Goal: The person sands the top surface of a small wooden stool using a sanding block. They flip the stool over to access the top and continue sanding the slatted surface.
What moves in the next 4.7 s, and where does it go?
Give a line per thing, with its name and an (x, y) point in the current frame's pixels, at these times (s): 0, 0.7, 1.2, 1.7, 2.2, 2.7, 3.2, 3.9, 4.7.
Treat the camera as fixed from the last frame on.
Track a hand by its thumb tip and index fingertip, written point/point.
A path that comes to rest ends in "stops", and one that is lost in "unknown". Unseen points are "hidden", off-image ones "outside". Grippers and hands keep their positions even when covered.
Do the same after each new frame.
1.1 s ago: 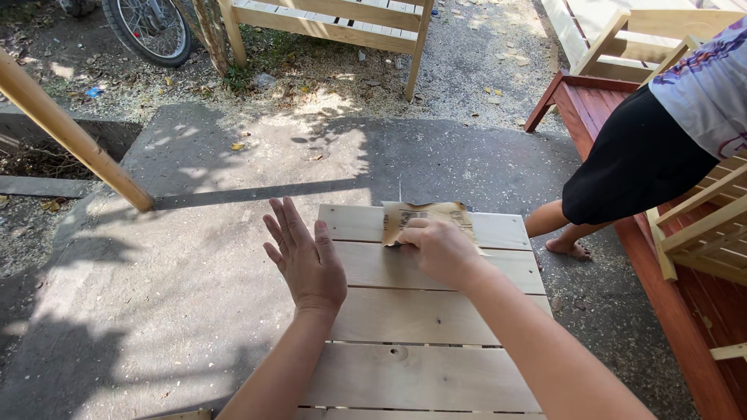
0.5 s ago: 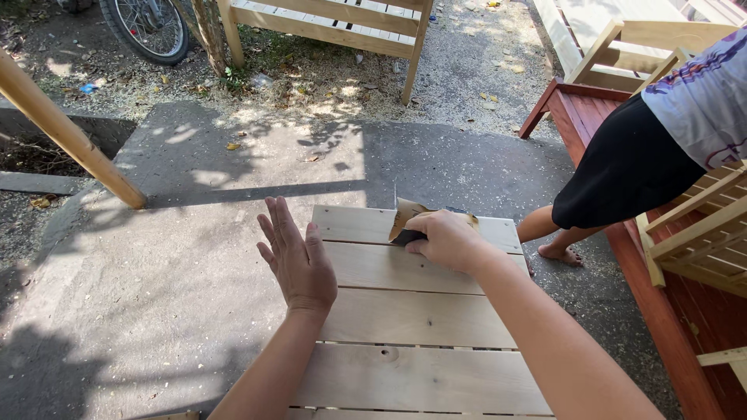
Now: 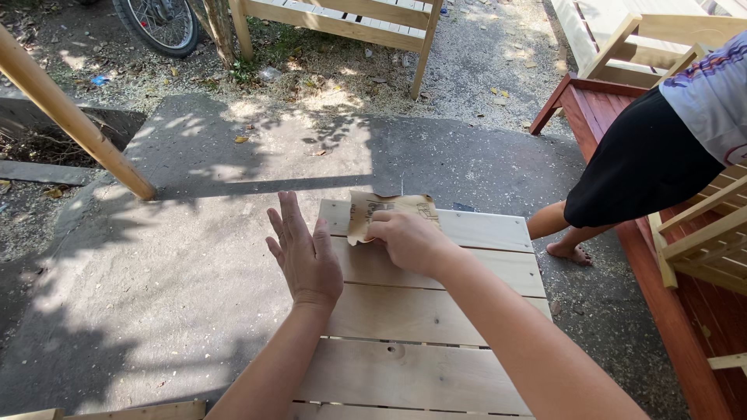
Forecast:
tan sandpaper sheet: (392, 217) (470, 224) (350, 219) (497, 289) (474, 296) (453, 279) (449, 269) stops
left hand: (322, 222)/(288, 194) (318, 221)/(284, 192) (308, 226)/(277, 196) (347, 240)/(326, 205) (352, 238)/(338, 203) (363, 270)/(341, 229) (361, 278)/(342, 228) stops
right hand: (386, 240)/(368, 240) (453, 248)/(452, 242) (335, 250)/(316, 247) (468, 326)/(447, 271) (429, 316)/(417, 275) (392, 317)/(397, 263) (423, 278)/(436, 227) stops

